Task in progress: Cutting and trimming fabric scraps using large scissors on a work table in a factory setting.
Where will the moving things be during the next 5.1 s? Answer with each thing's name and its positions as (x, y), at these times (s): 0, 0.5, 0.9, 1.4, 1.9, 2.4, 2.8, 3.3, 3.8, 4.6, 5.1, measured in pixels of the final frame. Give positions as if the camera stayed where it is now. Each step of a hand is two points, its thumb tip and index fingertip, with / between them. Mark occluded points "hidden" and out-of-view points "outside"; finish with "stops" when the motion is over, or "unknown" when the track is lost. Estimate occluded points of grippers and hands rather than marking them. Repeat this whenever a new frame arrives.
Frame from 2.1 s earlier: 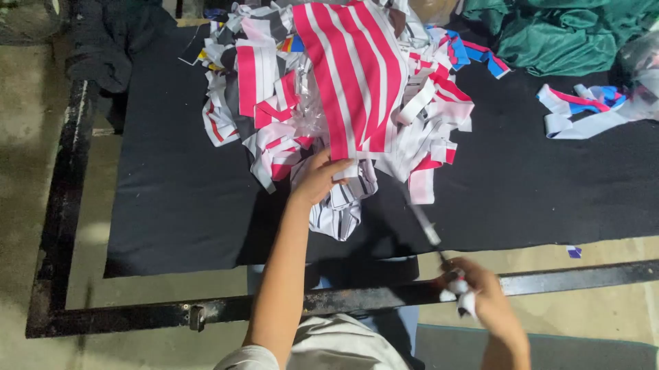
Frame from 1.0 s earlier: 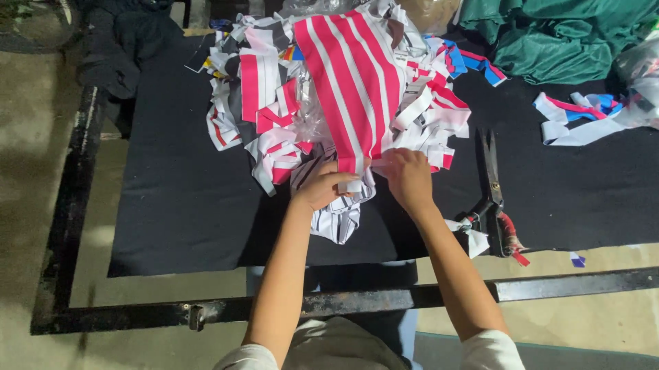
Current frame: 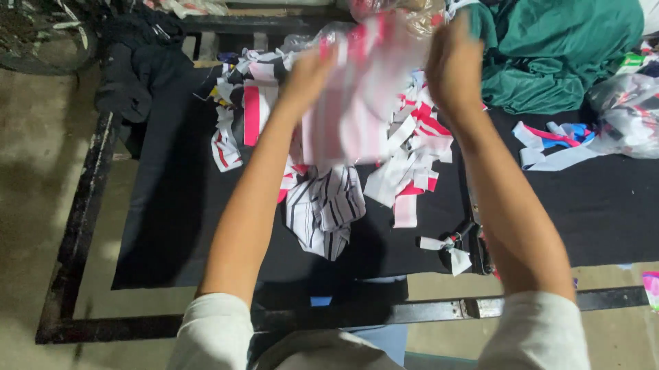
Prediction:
large tailor's scissors: (475, 216) (475, 216) (475, 216) (475, 216) (456, 199) (453, 198) (452, 207) (436, 220) (370, 251) (358, 242) (357, 235)
pink and white striped fabric piece: (355, 92) (341, 86) (339, 126) (337, 130) (335, 128) (329, 127) (327, 131) (322, 125) (326, 124) stops
left hand: (335, 55)/(334, 69) (328, 129)/(330, 137) (326, 180)/(324, 185) (336, 190)/(333, 185) (333, 185)/(331, 182) (332, 180)/(329, 182) (333, 180)/(331, 184) (323, 175)/(323, 177) (327, 179)/(331, 174) (335, 189)/(336, 189) (331, 191)/(332, 187)
right hand: (440, 50)/(441, 45) (432, 148)/(432, 148) (407, 199)/(407, 195) (447, 202)/(458, 201) (450, 219)/(458, 206) (446, 234)/(462, 216) (441, 237)/(452, 233) (465, 241)/(434, 245) (391, 301)/(366, 281) (367, 282)/(357, 263) (364, 267)/(356, 260)

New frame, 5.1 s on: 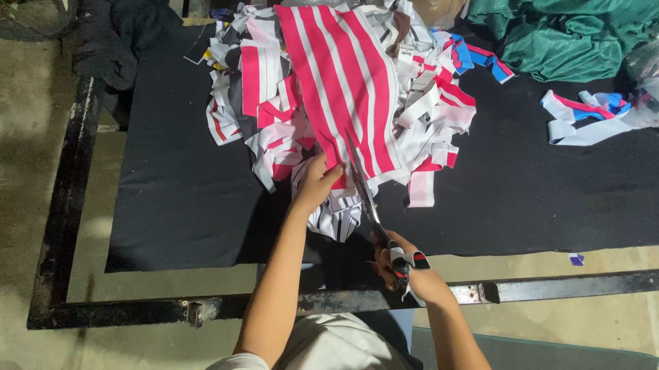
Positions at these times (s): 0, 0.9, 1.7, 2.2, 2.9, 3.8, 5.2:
large tailor's scissors: (373, 216) (362, 212) (358, 204) stops
left hand: (342, 166)/(343, 162) (334, 155)/(335, 155) stops
right hand: (380, 251)/(370, 243) (371, 246)/(359, 238) (361, 238)/(353, 227) (360, 236)/(354, 223) (360, 236)/(355, 220) stops

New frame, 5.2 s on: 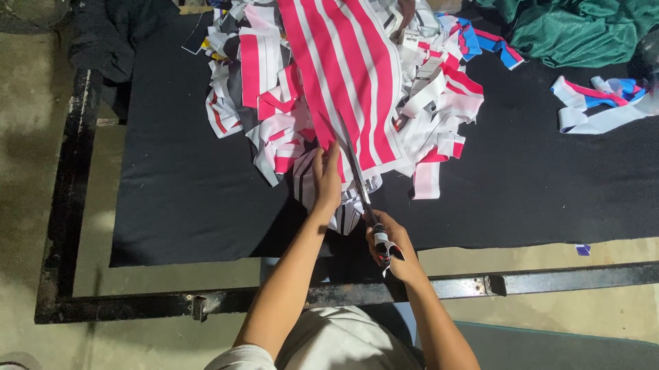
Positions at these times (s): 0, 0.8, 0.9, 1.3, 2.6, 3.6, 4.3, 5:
large tailor's scissors: (364, 198) (364, 197) (364, 197) (365, 197) (519, 172) (513, 172) stops
pink and white striped fabric piece: (346, 79) (346, 79) (346, 79) (346, 80) (341, 81) (343, 81) (348, 81) (390, 103)
left hand: (337, 150)/(339, 151) (336, 151)/(337, 150) (336, 151)/(337, 151) (337, 150)/(340, 155) (334, 142)/(332, 144) (329, 146)/(329, 137) (334, 150)/(337, 142) (347, 57)/(351, 37)
right hand: (369, 228)/(360, 216) (367, 229)/(361, 218) (367, 229)/(361, 217) (366, 230)/(360, 219) (501, 202)/(516, 205) (406, 153)/(402, 149) (419, 161)/(412, 155) (518, 15)/(504, 32)

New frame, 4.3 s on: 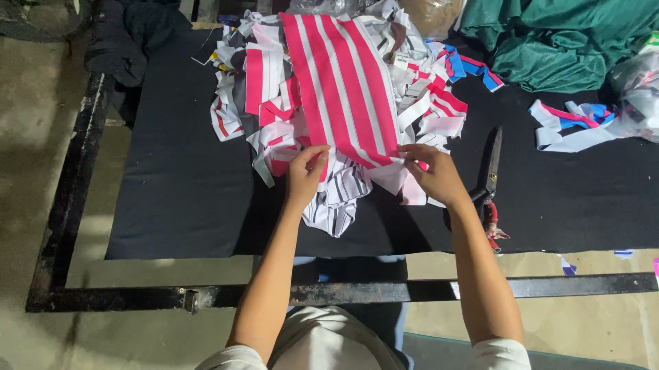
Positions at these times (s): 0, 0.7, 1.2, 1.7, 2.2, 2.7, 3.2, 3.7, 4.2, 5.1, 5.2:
large tailor's scissors: (491, 185) (491, 185) (491, 185) (491, 185) (491, 185) (491, 185) (491, 185) (491, 185) (490, 182) (485, 191) (477, 188)
pink and white striped fabric piece: (342, 90) (378, 109) (359, 88) (351, 115) (348, 116) (398, 23) (354, 91) (363, 102) (356, 102) stops
left hand: (327, 152)/(330, 146) (340, 67)/(345, 50) (334, 112)/(336, 92) (335, 167)/(332, 154) (331, 165)/(335, 158) (341, 41)/(364, 13) (336, 160)/(321, 129) (346, 162)/(324, 149) (345, 155)/(339, 160) stops
right hand: (404, 164)/(398, 159) (487, 38)/(476, 52) (443, 125)/(433, 127) (390, 184)/(391, 191) (402, 161)/(400, 156) (420, 117)/(424, 48) (393, 164)/(390, 130) (427, 186)/(435, 153) (469, 213)/(484, 214) (483, 209)/(467, 217) (488, 210)/(452, 224)

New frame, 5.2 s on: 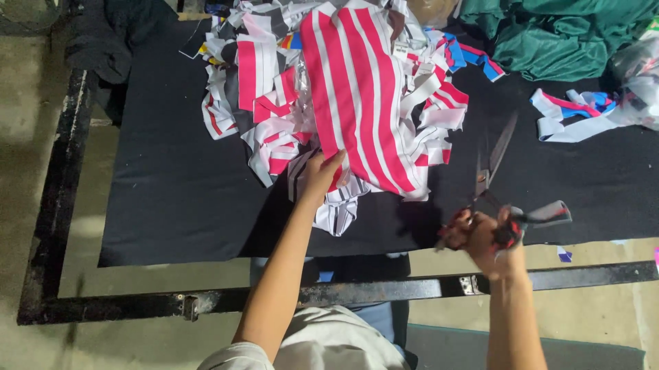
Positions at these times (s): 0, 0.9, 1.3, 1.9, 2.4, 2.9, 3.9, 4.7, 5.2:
large tailor's scissors: (482, 185) (375, 226) (364, 214) (363, 207) (362, 206) (362, 203) stops
left hand: (346, 150)/(340, 159) (341, 148)/(347, 150) (336, 150)/(343, 151) (338, 151)/(342, 153) (336, 148)/(341, 146) (332, 151)/(335, 146) (329, 152)/(328, 148) (328, 155)/(327, 151) (329, 150)/(335, 150)
right hand: (492, 206)/(456, 222) (376, 269)/(373, 274) (369, 251)/(361, 253) (360, 239)/(354, 240) (361, 235)/(356, 239) (364, 234)/(361, 241) (361, 231)/(361, 247) stops

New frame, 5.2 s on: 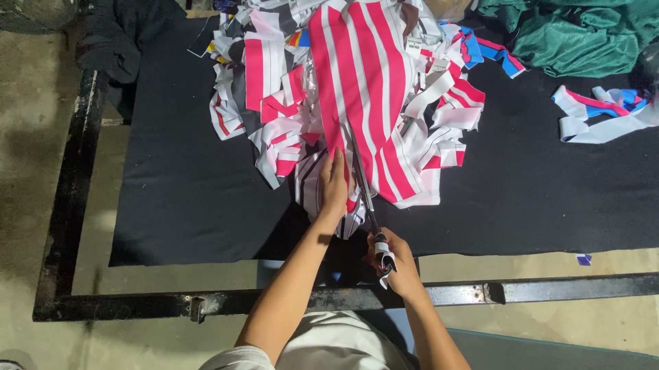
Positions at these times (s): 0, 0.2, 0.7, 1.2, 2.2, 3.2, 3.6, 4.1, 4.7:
large tailor's scissors: (369, 206) (368, 205) (406, 240) (508, 178) stops
left hand: (338, 151)/(344, 151) (336, 149)/(345, 155) (336, 147)/(330, 144) (341, 150)/(342, 146) (341, 149)/(321, 126) (349, 153)/(329, 122) (354, 156)/(351, 150) (317, 139)/(319, 143) (372, 181)/(363, 157)
right hand: (369, 237)/(368, 251) (369, 238)/(368, 252) (419, 285)/(414, 285) (490, 206)/(507, 212) (441, 162)/(428, 165) (426, 157)/(427, 156) (421, 164)/(422, 165) (419, 160)/(416, 163) (400, 178)/(415, 170)

